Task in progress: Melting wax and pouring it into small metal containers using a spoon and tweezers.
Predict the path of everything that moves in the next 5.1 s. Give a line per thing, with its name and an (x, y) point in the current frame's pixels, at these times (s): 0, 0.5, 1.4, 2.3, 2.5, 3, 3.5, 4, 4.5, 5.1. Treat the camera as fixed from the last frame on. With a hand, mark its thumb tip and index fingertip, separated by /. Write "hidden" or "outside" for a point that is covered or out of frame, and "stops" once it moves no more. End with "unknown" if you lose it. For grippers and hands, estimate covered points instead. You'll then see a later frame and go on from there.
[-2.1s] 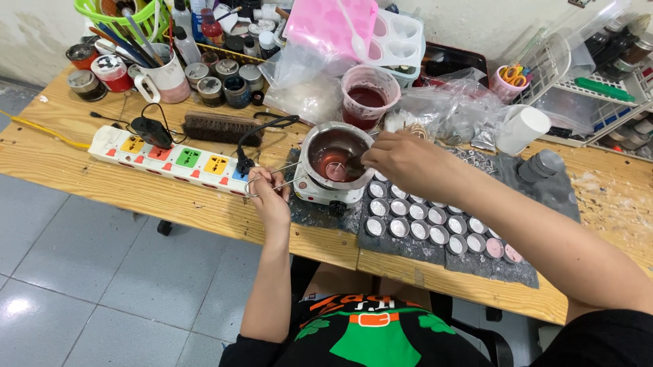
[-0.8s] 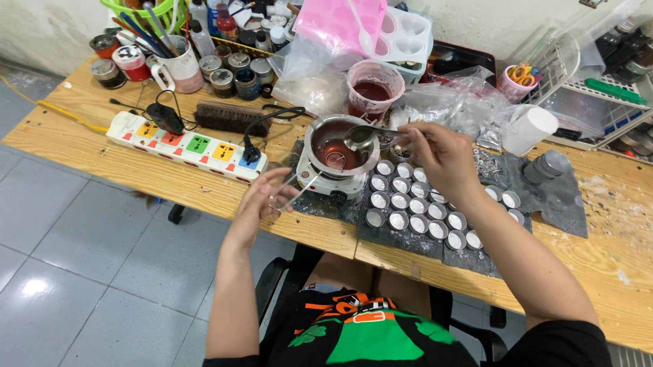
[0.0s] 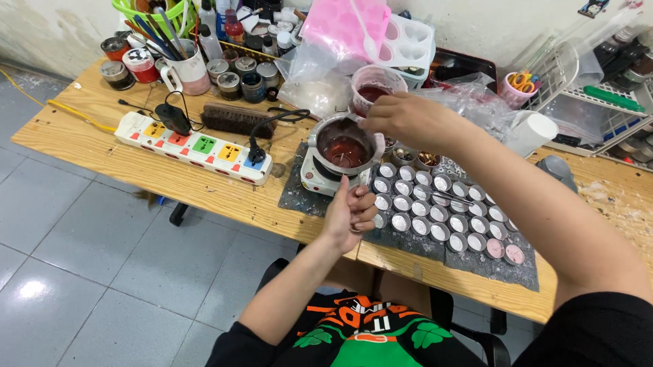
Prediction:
metal spoon: (358, 122) (355, 124) (356, 128) (400, 114) (402, 117) (402, 125) (386, 127) (397, 109) (403, 108) (399, 116)
left hand: (342, 175)/(357, 197) (345, 171)/(362, 190) (349, 176)/(367, 193) (349, 175)/(367, 192) (349, 175)/(367, 193) (350, 174)/(369, 190) (353, 173)/(371, 189) (345, 177)/(359, 196) stops
right hand: (386, 130)/(363, 122) (388, 130)/(362, 123) (383, 139)/(362, 130) (437, 121)/(423, 117) (443, 127)/(431, 124) (439, 136)/(428, 132) (424, 133)/(413, 131) (434, 109)/(423, 108) (447, 113)/(436, 111) (440, 121)/(427, 120)

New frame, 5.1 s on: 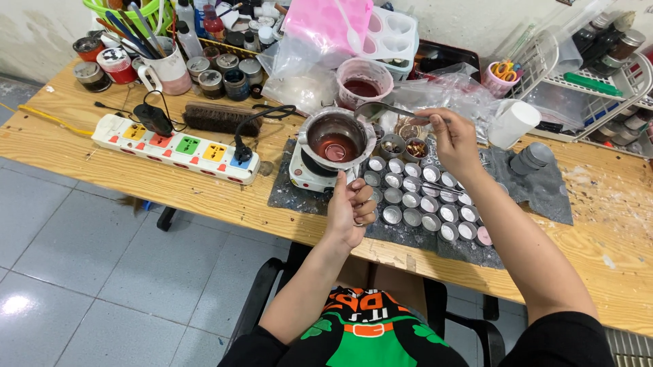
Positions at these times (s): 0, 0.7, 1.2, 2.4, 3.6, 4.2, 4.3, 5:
metal spoon: (391, 110) (384, 107) (389, 101) (382, 127) (358, 123) (359, 126) (360, 140) (363, 123)
left hand: (339, 171)/(354, 190) (339, 171)/(355, 190) (341, 170)/(355, 189) (343, 172)/(361, 189) (355, 173)/(377, 186) (357, 172)/(381, 185) (356, 171)/(381, 185) (347, 185)/(360, 190)
right hand: (432, 114)/(419, 113) (417, 113)/(406, 110) (430, 100)/(420, 100) (419, 142)/(407, 138) (386, 133)/(379, 122) (388, 135)/(361, 126) (395, 144)/(368, 134) (386, 120)/(378, 119)

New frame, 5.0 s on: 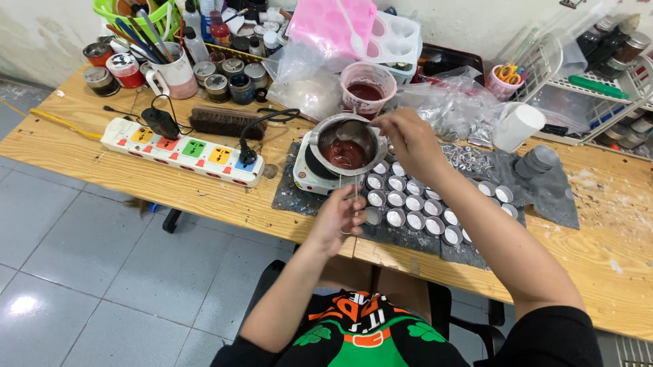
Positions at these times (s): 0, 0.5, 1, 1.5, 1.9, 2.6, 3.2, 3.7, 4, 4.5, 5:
small steel melting pot with wire handle: (347, 145) (348, 142) (340, 145) (333, 147) (334, 146) (335, 147) (337, 142) stops
metal spoon: (364, 125) (371, 134) (369, 114) (347, 126) (366, 103) (362, 132) (360, 127) (369, 122) stops
metal tweezers: (437, 190) (437, 190) (437, 190) (437, 190) (437, 190) (437, 190) (437, 190) (437, 190) (440, 183) (449, 132) (341, 142)
small empty metal tealight cup: (343, 159) (343, 159) (343, 159) (343, 159) (343, 159) (343, 159) (343, 159) (343, 159) (343, 159) (343, 159) (326, 150)
left hand: (348, 187)/(360, 192) (293, 173)/(299, 165) (261, 131)/(276, 134) (258, 116)/(274, 122) (254, 119)/(269, 125) (245, 141)/(262, 142) (248, 147)/(266, 147) (255, 148)/(270, 151) (255, 148)/(269, 152) (256, 145)/(269, 148) (260, 149)/(271, 151)
right hand: (386, 123)/(378, 122) (378, 138)/(380, 136) (374, 120)/(371, 116) (358, 138)/(352, 134) (374, 121)/(370, 117) (374, 129)/(374, 132) (382, 127)/(378, 130) (427, 128)/(427, 122) (441, 194)/(440, 181) (454, 146)/(456, 134) (347, 150)/(353, 147)

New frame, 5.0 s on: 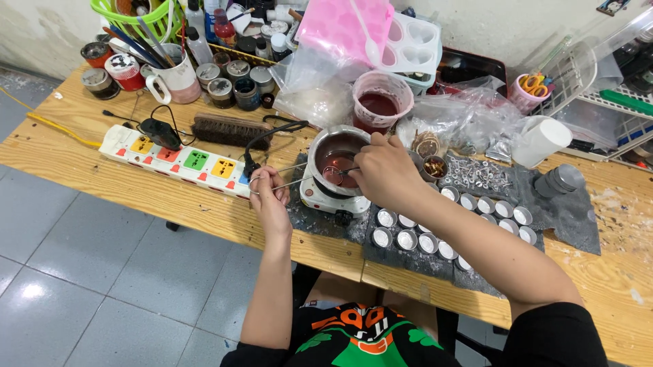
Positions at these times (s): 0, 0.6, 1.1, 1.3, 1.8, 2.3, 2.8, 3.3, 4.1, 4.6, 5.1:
metal tweezers: (349, 170) (363, 151) (355, 150) (353, 151) (386, 179) (398, 180) (398, 178) (402, 179) (526, 208) (539, 216) (550, 224)
small empty metal tealight cup: (333, 174) (334, 155) (332, 159) (335, 159) (361, 176) (369, 174) (370, 170) (374, 168) (510, 215) (531, 248) (532, 254)
right hand: (355, 177)/(362, 174) (376, 156)/(380, 154) (366, 154)/(374, 148) (370, 156)/(369, 159) (410, 195)/(402, 188) (408, 193)/(409, 186) (406, 189)/(409, 184) (409, 189)/(412, 186) (546, 213)/(545, 217) (548, 236)/(544, 234) (551, 234)/(554, 229)

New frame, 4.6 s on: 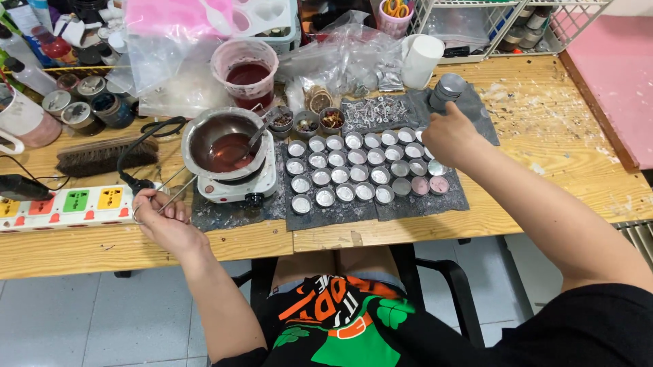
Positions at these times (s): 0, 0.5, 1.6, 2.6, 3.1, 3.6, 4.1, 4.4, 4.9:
metal tweezers: (423, 136) (438, 139) (401, 118) (225, 143) (231, 121) (227, 117) (329, 149) (331, 178) (309, 180)
tealight cup with pink wax: (419, 186) (419, 186) (341, 140) (168, 151) (120, 163) stops
right hand: (445, 150)/(442, 150) (443, 149)/(445, 143) (399, 119)/(406, 106) (236, 159)/(234, 148) (243, 132)/(236, 122) (239, 128)/(238, 117) (336, 158)/(336, 150) (344, 183)/(342, 177) (281, 145)/(276, 120)

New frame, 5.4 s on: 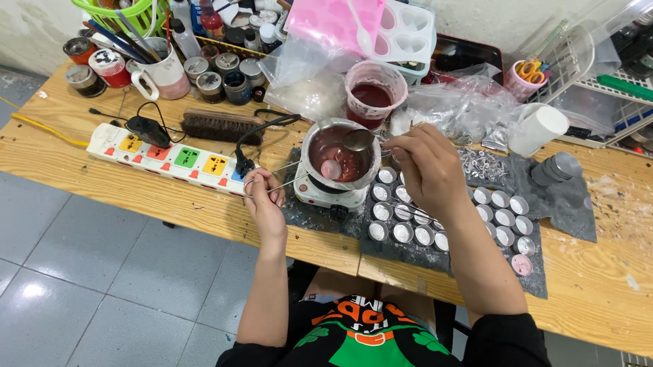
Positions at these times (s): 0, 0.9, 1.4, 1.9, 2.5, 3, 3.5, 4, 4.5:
metal spoon: (371, 141) (360, 133) (357, 142) (358, 151) (355, 141) (367, 148) (374, 150) stops
metal tweezers: (416, 212) (416, 212) (416, 212) (416, 212) (416, 212) (416, 212) (416, 212) (422, 209) (366, 160)
right hand: (392, 149)/(390, 144) (383, 145)/(378, 140) (373, 153)/(370, 148) (377, 151)/(372, 147) (380, 148)/(374, 145) (388, 142)/(383, 142) (446, 156)/(451, 149) (426, 222)/(431, 210) (393, 166)/(386, 159)

